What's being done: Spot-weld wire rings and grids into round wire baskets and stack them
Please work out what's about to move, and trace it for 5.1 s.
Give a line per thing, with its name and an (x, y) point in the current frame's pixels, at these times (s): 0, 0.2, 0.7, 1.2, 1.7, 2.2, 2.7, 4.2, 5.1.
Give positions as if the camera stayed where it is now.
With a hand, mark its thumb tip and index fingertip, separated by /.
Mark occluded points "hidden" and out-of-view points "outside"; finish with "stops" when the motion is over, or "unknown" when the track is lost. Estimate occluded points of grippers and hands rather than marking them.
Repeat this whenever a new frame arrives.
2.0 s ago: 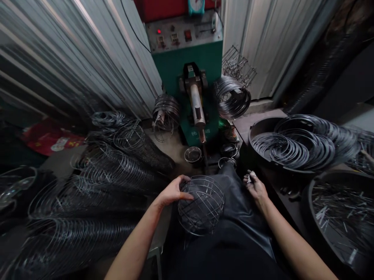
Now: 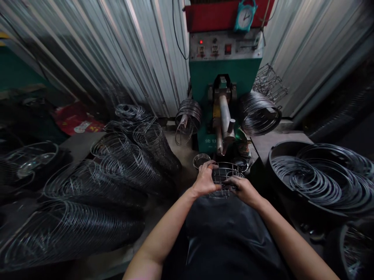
round wire basket: (224, 180) (223, 174) (222, 173) (219, 164) (219, 161) (219, 160) hidden (222, 173) (218, 165)
bunch of short wire pieces: (230, 184) (229, 177) (228, 175) (229, 163) (233, 158) (245, 184) (249, 186) (229, 177) (236, 181)
left hand: (222, 187)/(219, 168) (221, 181)/(218, 162) (220, 177)/(217, 159) (221, 166)/(217, 152) (221, 160)/(215, 147) (216, 167)/(208, 145) unknown
right hand: (230, 187)/(222, 184) (229, 180)/(222, 178) (228, 175)/(221, 174) (229, 165)/(222, 163) (231, 158)/(228, 158) (242, 177)/(243, 176) (250, 183)/(249, 182) (227, 180)/(221, 178) (228, 165)/(222, 161)

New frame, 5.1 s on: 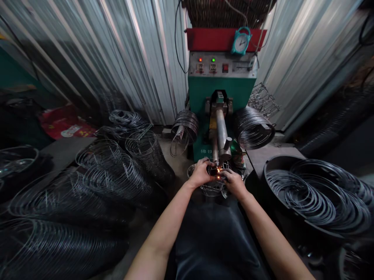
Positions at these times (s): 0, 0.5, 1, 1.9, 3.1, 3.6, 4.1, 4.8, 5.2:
round wire basket: (213, 179) (215, 174) (217, 181) (220, 197) (217, 183) (214, 180) (218, 178) hidden hidden
bunch of short wire pieces: (232, 197) (236, 200) (242, 200) (224, 203) hidden hidden (237, 184) (246, 206) (241, 219)
right hand: (224, 179)/(218, 174) (233, 193)/(234, 191) (241, 195)/(240, 194) (224, 201)/(220, 198) (226, 187)/(216, 181) (225, 181)/(215, 174) (231, 182)/(232, 176) (247, 201)/(246, 199) (239, 215)/(237, 212)

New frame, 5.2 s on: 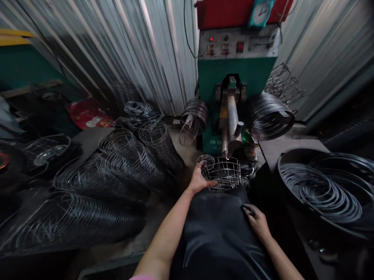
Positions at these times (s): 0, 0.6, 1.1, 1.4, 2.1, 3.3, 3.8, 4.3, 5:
round wire basket: hidden (228, 187) (229, 189) (227, 188) (224, 173) (224, 164) (223, 162) (223, 163) (225, 183)
bunch of short wire pieces: (249, 211) (239, 190) (236, 197) (232, 195) hidden (253, 205) (252, 203) (249, 222) (235, 184)
right hand: (247, 207)/(245, 204) (236, 193)/(235, 189) (232, 197)/(226, 195) (229, 198)/(224, 193) (229, 175)/(224, 174) (250, 201)/(250, 199) (252, 198)/(253, 197) (244, 219)/(242, 215) (232, 188)/(230, 183)

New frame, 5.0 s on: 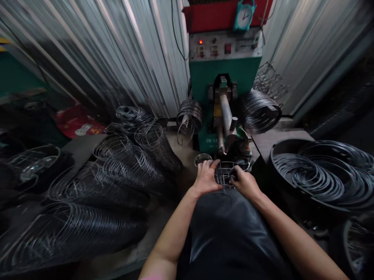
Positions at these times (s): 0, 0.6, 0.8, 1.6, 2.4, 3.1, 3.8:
round wire basket: (224, 175) (224, 175) (224, 172) (220, 167) (222, 159) (221, 157) (226, 159)
bunch of short wire pieces: (234, 176) (232, 180) hidden hidden (244, 167) (242, 196) hidden
left hand: (222, 187)/(220, 160) (222, 184)/(219, 158) (221, 181)/(218, 156) (222, 171)/(217, 149) (223, 161)/(214, 143) (222, 159)/(210, 143) (223, 159)/(210, 144)
right hand: (232, 179)/(229, 175) (229, 181)/(223, 178) (229, 179)/(222, 176) (230, 169)/(222, 166) (239, 166)/(241, 166) (241, 189)/(241, 188) unknown

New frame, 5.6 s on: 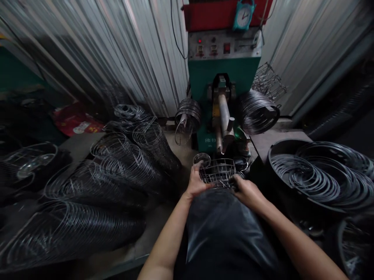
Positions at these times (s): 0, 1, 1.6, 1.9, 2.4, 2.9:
round wire basket: (217, 173) (224, 171) (220, 166) (217, 162) (218, 158) (222, 166)
bunch of short wire pieces: (235, 182) hidden hidden hidden (240, 193) (240, 218)
left hand: (214, 184)/(203, 161) (221, 178)/(218, 155) (223, 168)/(218, 149) (221, 162)/(215, 144) (221, 156)/(212, 139) (223, 169)/(217, 148)
right hand: (232, 189)/(228, 181) (229, 179)/(220, 175) (225, 167)/(219, 166) (227, 162)/(220, 158) (234, 192)/(233, 192) (234, 215)/(235, 222)

